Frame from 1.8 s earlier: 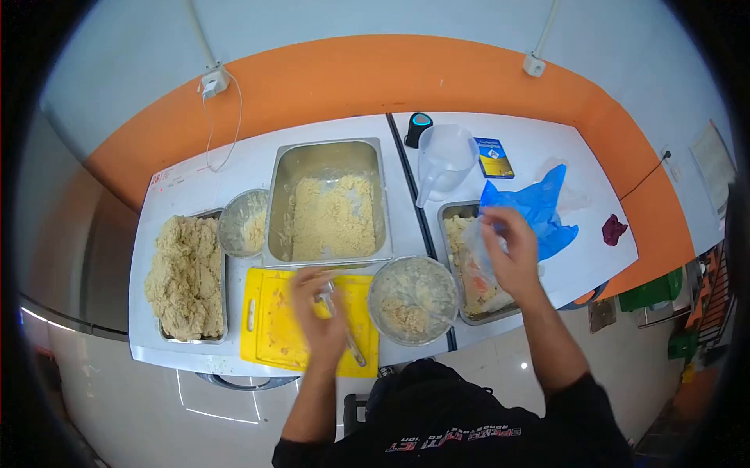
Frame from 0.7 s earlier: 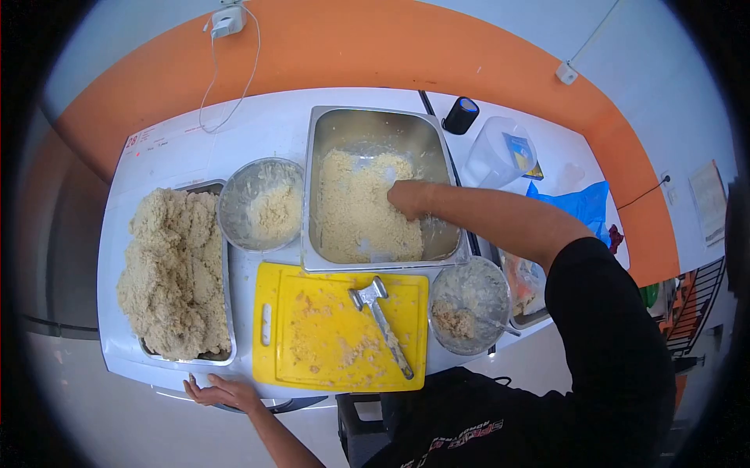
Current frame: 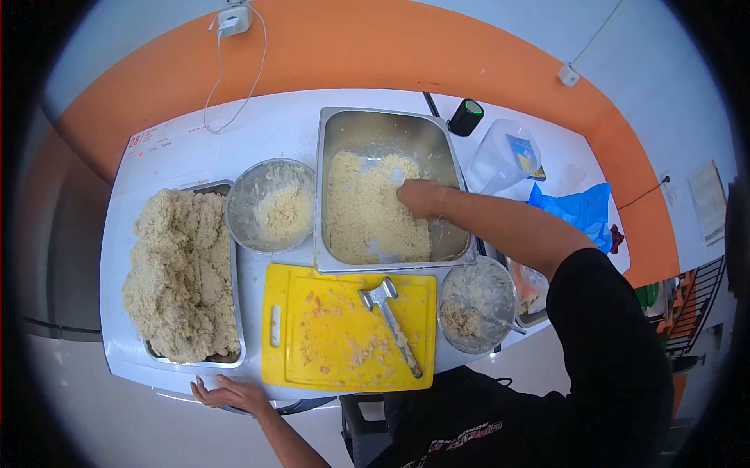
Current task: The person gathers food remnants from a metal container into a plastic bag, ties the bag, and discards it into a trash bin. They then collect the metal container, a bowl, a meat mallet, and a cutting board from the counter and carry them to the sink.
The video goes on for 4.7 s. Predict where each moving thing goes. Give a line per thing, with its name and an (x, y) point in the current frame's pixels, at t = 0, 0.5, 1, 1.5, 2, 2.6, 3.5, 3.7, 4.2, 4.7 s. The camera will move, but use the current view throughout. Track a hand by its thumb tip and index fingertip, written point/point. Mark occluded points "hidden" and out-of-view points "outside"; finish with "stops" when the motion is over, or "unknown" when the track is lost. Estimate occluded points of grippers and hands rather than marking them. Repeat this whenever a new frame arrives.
deep stainless steel container: (391, 191) (391, 191) (391, 191) (391, 191) (391, 191) (391, 191) (399, 162) (467, 146) (609, 211) (650, 237)
food-stained clear plastic sheet: (530, 287) (530, 287) (530, 287) (530, 287) (530, 287) (539, 269) stops
left hand: (217, 373)/(196, 379) (218, 371)/(200, 378) (218, 371)/(197, 377) (218, 370)/(196, 375) (221, 370)/(200, 375) (236, 362)/(212, 351) (359, 265)/(361, 254) (428, 291)/(423, 277) (567, 344)/(559, 327) (623, 366)/(608, 347)
right hand: (415, 204)/(413, 200) (381, 222)/(374, 219) (363, 178)/(360, 177) (353, 167)/(346, 166) (488, 166)/(478, 162) (576, 297)/(572, 288) (600, 289)/(603, 278) (605, 285)/(607, 274) (598, 292)/(598, 286) (638, 277)/(635, 270)

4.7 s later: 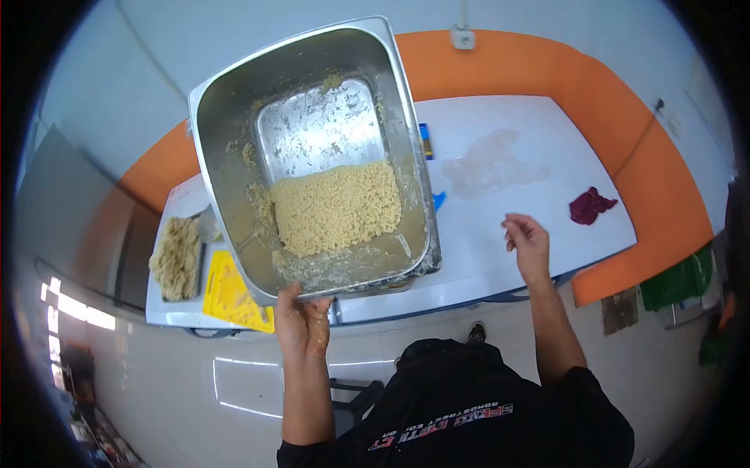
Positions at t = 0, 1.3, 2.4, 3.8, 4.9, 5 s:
deep stainless steel container: (316, 164) (332, 171) (335, 169) (321, 178) (326, 196) (328, 197)
food-stained clear plastic sheet: (406, 232) (406, 232) (406, 232) (212, 257) (203, 266) (203, 266)
left hand: (295, 281)/(293, 263) (283, 273)/(285, 254) (284, 274)/(286, 260) (274, 280)/(288, 270) stops
right hand: (508, 223)/(506, 215) (356, 244)/(344, 219) (289, 195)/(315, 213) (176, 263)/(178, 258) (350, 269)/(359, 264) (345, 268)/(347, 262)

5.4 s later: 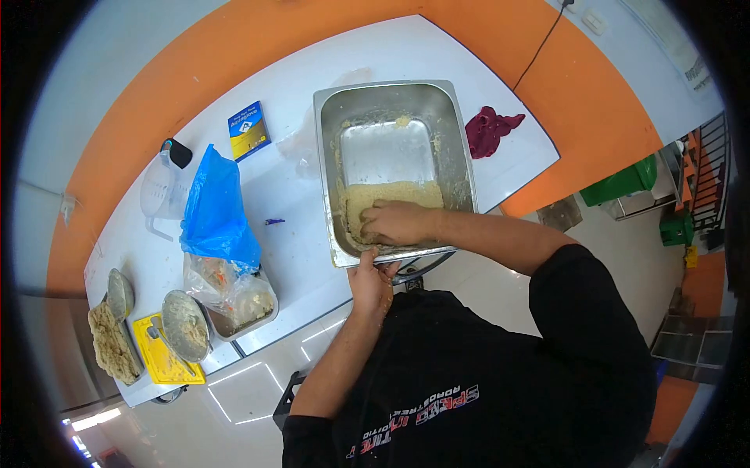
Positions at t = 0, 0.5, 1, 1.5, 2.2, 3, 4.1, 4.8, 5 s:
deep stainless steel container: (394, 170) (394, 169) (395, 170) (390, 141) (365, 149) (401, 172) stops
left hand: (374, 247)/(373, 237) (375, 246)/(370, 234) (375, 244)/(369, 233) (364, 229)/(365, 221) (350, 279)/(367, 267) (374, 246)/(370, 233) (376, 248)/(377, 240) stops
right hand: (375, 235)/(370, 228) (379, 208)/(393, 209) (402, 146)/(417, 167) (137, 220)/(171, 238) (186, 236)/(185, 231) (315, 155)/(323, 164) (364, 242)/(369, 237) (358, 221)/(362, 221) (368, 245)/(374, 239)

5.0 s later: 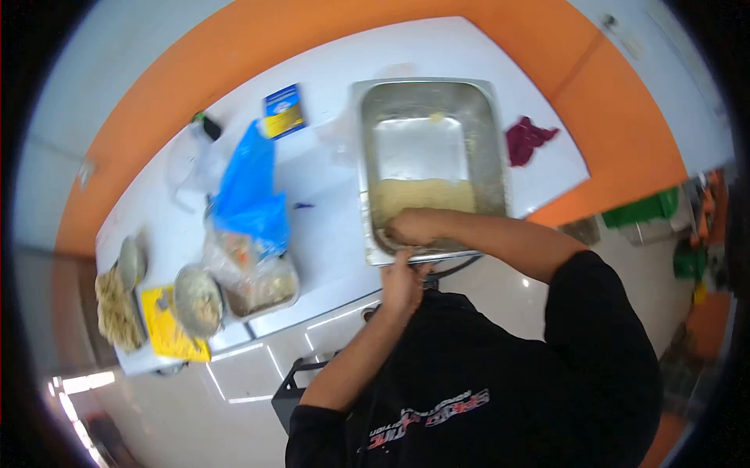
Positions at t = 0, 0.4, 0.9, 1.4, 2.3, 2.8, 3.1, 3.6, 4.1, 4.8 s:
deep stainless steel container: (432, 167) (425, 161) (424, 145) (427, 150) (432, 163) (432, 163) (432, 163) (432, 163) (528, 143) (530, 127)
food-stained clear plastic sheet: (245, 264) (245, 264) (240, 267) (235, 268) (242, 281) (241, 283) (240, 282) (246, 265) stops
left hand: (410, 245)/(412, 240) (403, 229)/(397, 217) (418, 237)/(421, 220) (421, 238)/(432, 222) (313, 346)/(316, 326) (243, 395)/(238, 376) (230, 388)/(223, 364) (363, 239)/(360, 214) (378, 149)/(373, 133) (410, 101)/(399, 86)
right hand: (397, 239)/(404, 234) (381, 152)/(390, 165) (223, 249)/(224, 242) (219, 255)/(223, 247) (212, 252)/(215, 246) (216, 269)/(199, 258) (226, 265)/(216, 257) (493, 156)/(501, 145) (598, 138)/(588, 120) (591, 139)/(583, 119)

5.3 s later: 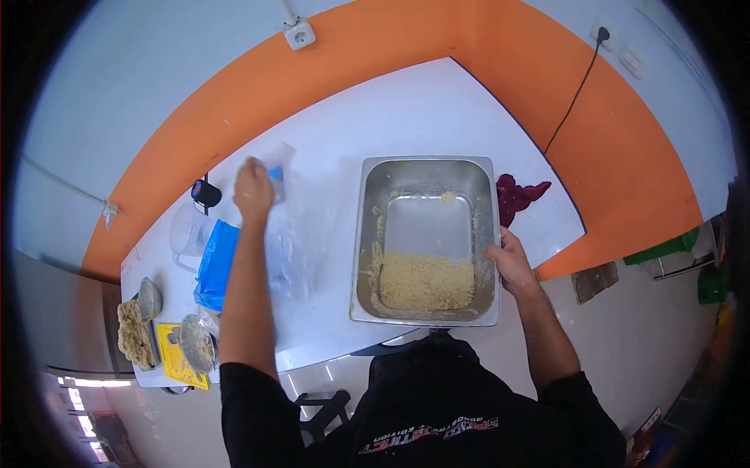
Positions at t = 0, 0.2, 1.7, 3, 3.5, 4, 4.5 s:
deep stainless steel container: (425, 240) (425, 240) (425, 241) (480, 248) (513, 313) (547, 347) (550, 364)
clear plastic carrier bag: (289, 228) (295, 137) (393, 122) (438, 187) (479, 259) (508, 291) (514, 306)
left hand: (262, 165)/(261, 160) (265, 86)/(262, 88) (348, 150)/(353, 147) (390, 218)/(394, 227) (437, 263)/(444, 268) (484, 292)/(481, 301) (494, 299)/(488, 310)
right hand: (487, 250)/(480, 229) (487, 237)/(486, 235) (454, 122)/(460, 134) (497, 178)/(498, 186) (535, 246)/(535, 253) (567, 288)/(567, 295) (573, 314)/(572, 320)

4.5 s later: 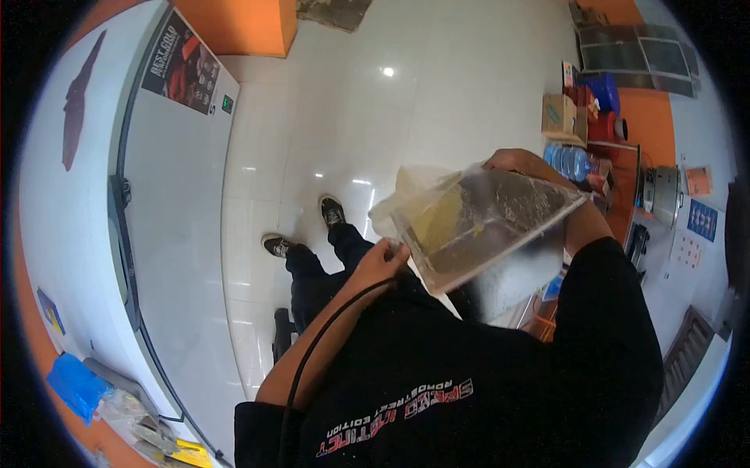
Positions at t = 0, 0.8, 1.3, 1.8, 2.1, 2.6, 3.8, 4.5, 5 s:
deep stainless steel container: (487, 238) (496, 232) (457, 162) hidden (74, 367) (44, 216) hidden hidden hidden
clear plastic carrier bag: (410, 205) (414, 199) (262, 229) hidden hidden hidden outside outside outside
left hand: (409, 245)/(400, 252) (430, 258)/(408, 244) (413, 321)/(376, 311) unknown
right hand: (490, 177)/(489, 181) (490, 164)/(492, 163) (486, 26)/outside unknown

